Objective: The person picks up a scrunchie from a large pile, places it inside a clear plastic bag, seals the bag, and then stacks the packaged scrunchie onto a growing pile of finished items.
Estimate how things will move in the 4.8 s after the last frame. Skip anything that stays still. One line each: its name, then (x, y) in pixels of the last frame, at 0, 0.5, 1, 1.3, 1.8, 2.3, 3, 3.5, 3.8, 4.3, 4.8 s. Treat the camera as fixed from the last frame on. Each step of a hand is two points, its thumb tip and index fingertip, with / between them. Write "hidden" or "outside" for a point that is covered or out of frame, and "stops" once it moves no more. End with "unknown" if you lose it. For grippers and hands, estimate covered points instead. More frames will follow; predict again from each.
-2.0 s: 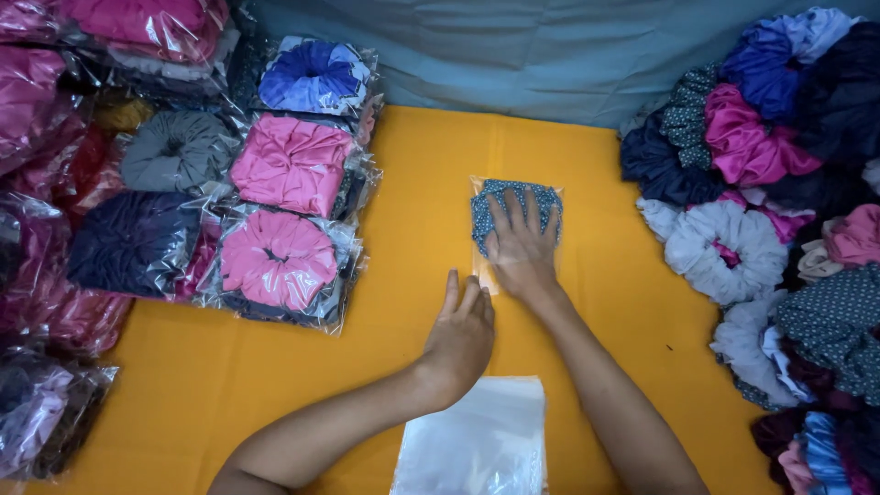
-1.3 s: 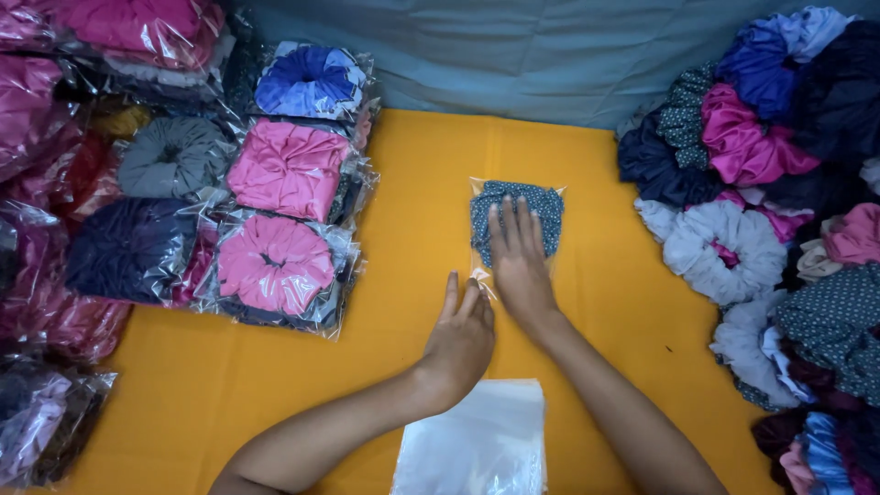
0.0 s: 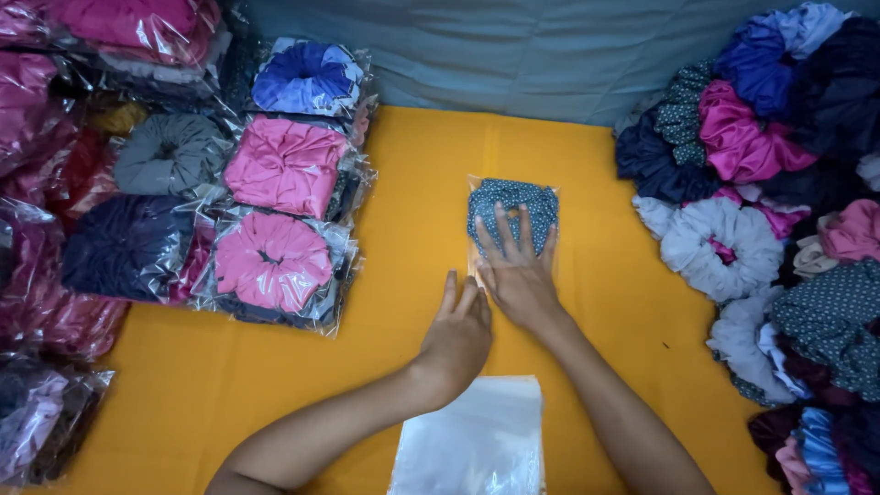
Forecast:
left hand: (478, 331)/(480, 301) (540, 211)/(546, 190) (529, 209)/(537, 194) (525, 205)/(538, 195) (522, 204)/(538, 194) (520, 201)/(537, 195) (530, 241)/(547, 211) (534, 243)/(552, 222) (527, 243)/(549, 225) (525, 249)/(551, 229) (527, 257)/(552, 235)
right hand: (481, 262)/(479, 224) (488, 270)/(493, 225) (490, 258)/(492, 230) (495, 257)/(495, 234) (494, 256)/(496, 226) (494, 253)/(498, 231) (490, 287)/(497, 259) (485, 287)/(489, 252) (509, 305)/(498, 276) (560, 260)/(570, 242) (566, 268)/(560, 258)

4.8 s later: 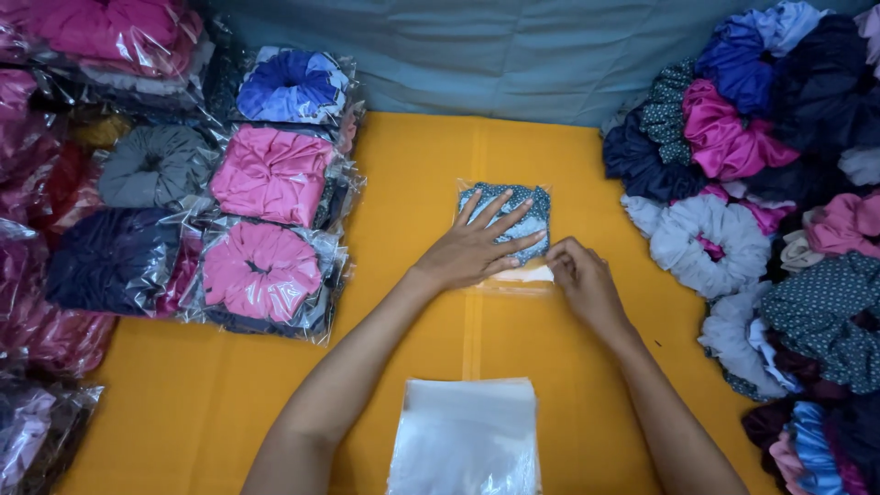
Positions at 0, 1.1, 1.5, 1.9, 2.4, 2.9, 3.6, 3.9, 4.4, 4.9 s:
bagged teal polka-dot scrunchie: (503, 227) (502, 228) (504, 225) (506, 227) (505, 225) (506, 227) (506, 228) (507, 226) (509, 218) (501, 253)
left hand: (515, 262)/(539, 238) (514, 264)/(538, 239) (513, 270)/(507, 252) (464, 273)/(481, 271) (473, 269)/(471, 265) (472, 262)/(465, 258) (467, 256)/(477, 248) (472, 274)/(473, 249) (474, 236)/(470, 230) (464, 222)/(447, 203)
right hand: (555, 271)/(548, 261) (547, 277)/(551, 278) (547, 269)/(542, 268) (551, 266)/(546, 263) (546, 263)/(545, 258) (554, 257)/(573, 244) (552, 260)/(538, 245) (541, 278)/(539, 242) (541, 240)/(546, 227) (538, 231)/(553, 205)

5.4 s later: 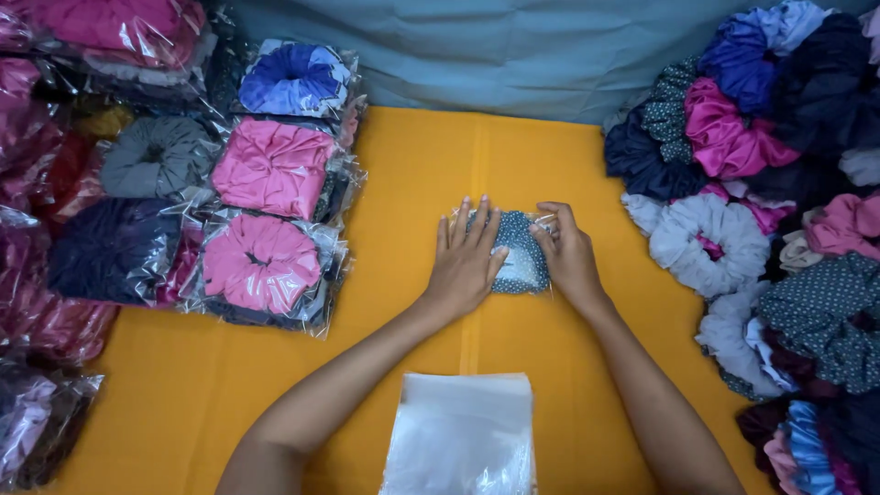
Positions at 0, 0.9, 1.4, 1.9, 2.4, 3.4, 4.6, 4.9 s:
left hand: (502, 247)/(496, 211) (501, 250)/(499, 212) (500, 250)/(498, 213) (502, 249)/(499, 213) (498, 249)/(492, 233) (502, 250)/(494, 233) (483, 238)/(469, 208) (493, 247)/(472, 214)
right hand: (533, 231)/(539, 207) (510, 256)/(513, 215) (512, 255)/(512, 214) (512, 256)/(512, 215) (514, 255)/(516, 214) (515, 254)/(515, 213) (528, 257)/(538, 206) (533, 269)/(538, 211)

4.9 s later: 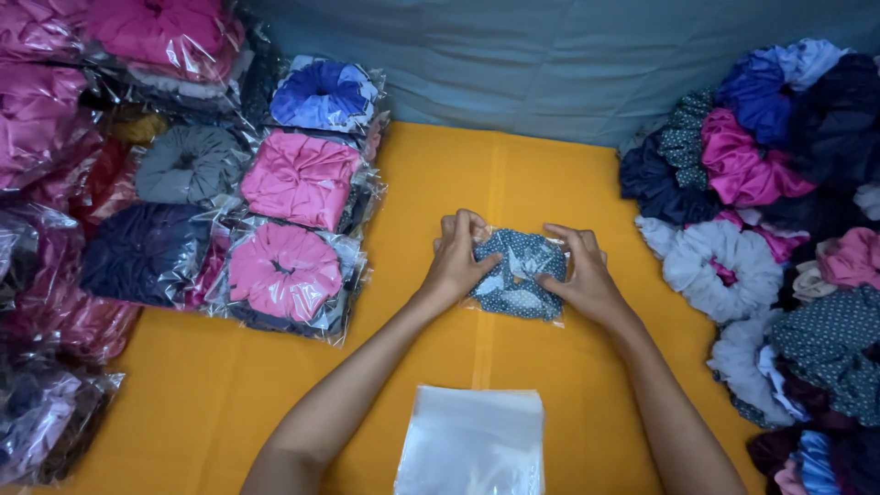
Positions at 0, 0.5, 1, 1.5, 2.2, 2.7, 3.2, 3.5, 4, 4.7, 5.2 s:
bagged teal polka-dot scrunchie: (520, 272) (519, 271) (399, 275) (279, 275) (278, 274) (282, 271) (283, 273) (287, 274) (283, 276) (292, 281) (297, 287)
left hand: (500, 259)/(480, 227) (496, 258)/(488, 231) (375, 260)/(371, 224) (246, 259)/(243, 228) (278, 267)/(280, 235) (294, 276)/(284, 233) (296, 277)/(286, 236) (295, 277)/(285, 236) (295, 277)/(285, 236) (302, 284)/(292, 241) (307, 291)/(300, 246)
right hand: (539, 282)/(545, 225) (536, 278)/(549, 227) (421, 284)/(433, 223) (299, 283)/(298, 230) (306, 270)/(304, 230) (366, 280)/(397, 259) (363, 251)/(367, 262) (340, 252)/(357, 263) (323, 243)/(351, 255) (303, 280)/(347, 268) (308, 283)/(353, 265)

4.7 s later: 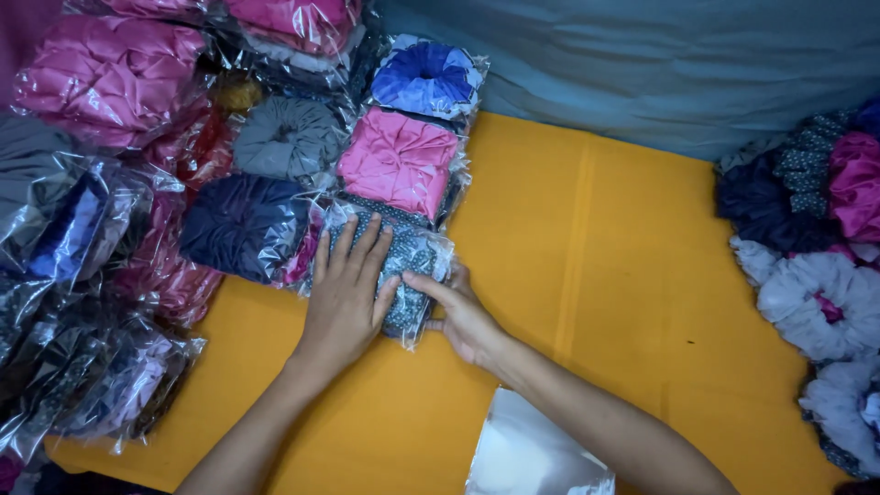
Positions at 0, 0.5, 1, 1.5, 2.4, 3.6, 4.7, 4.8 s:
bagged teal polka-dot scrunchie: (386, 271) (394, 277) (412, 288) (419, 296) (374, 245) (279, 83) (263, 76) (265, 76)
stack of bagged scrunchies with round pink top: (389, 279) (395, 285) (410, 295) (418, 301) (372, 254) (290, 106) stops
left hand: (398, 275)/(392, 230) (403, 283)/(400, 236) (412, 290)/(414, 247) (379, 306)/(390, 262) (304, 269)/(319, 207) (199, 72)/(163, 37) (260, 90)/(239, 42) (259, 89)/(238, 40)
right hand: (401, 272)/(434, 261) (408, 276)/(439, 259) (434, 288)/(447, 279) (446, 296)/(455, 275) (397, 249)/(408, 231) (293, 78)/(284, 86) (302, 72)/(329, 87) (338, 93)/(338, 91)

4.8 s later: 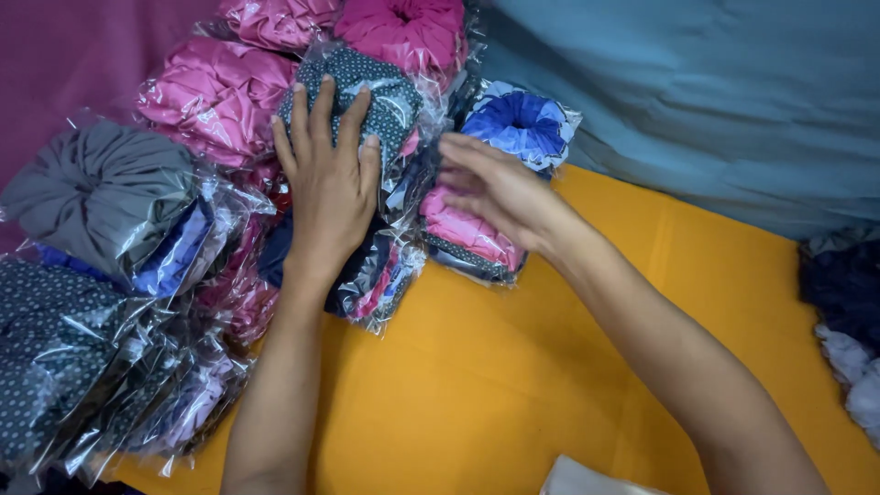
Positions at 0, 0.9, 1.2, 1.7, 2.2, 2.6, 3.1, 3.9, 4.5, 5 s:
stack of bagged scrunchies with square pink satin top: (478, 219) (478, 219) (495, 220) (491, 217) (491, 219) (491, 223) (500, 243) (489, 384) (425, 480) outside
left hand: (372, 138)/(360, 90) (499, 247)/(507, 216) (497, 247)/(501, 215) (493, 246)/(499, 214) (492, 247)/(498, 215) (492, 250)/(498, 218) (504, 274)/(509, 242) (509, 445)/(506, 393) outside outside
right hand: (449, 149)/(438, 141) (557, 252)/(555, 243) (546, 242)/(547, 235) (542, 237)/(542, 227) (548, 204)/(537, 222) (517, 220)/(535, 228) (525, 246)/(543, 246) (523, 393)/(544, 367) (471, 494)/(488, 442) outside/(427, 459)

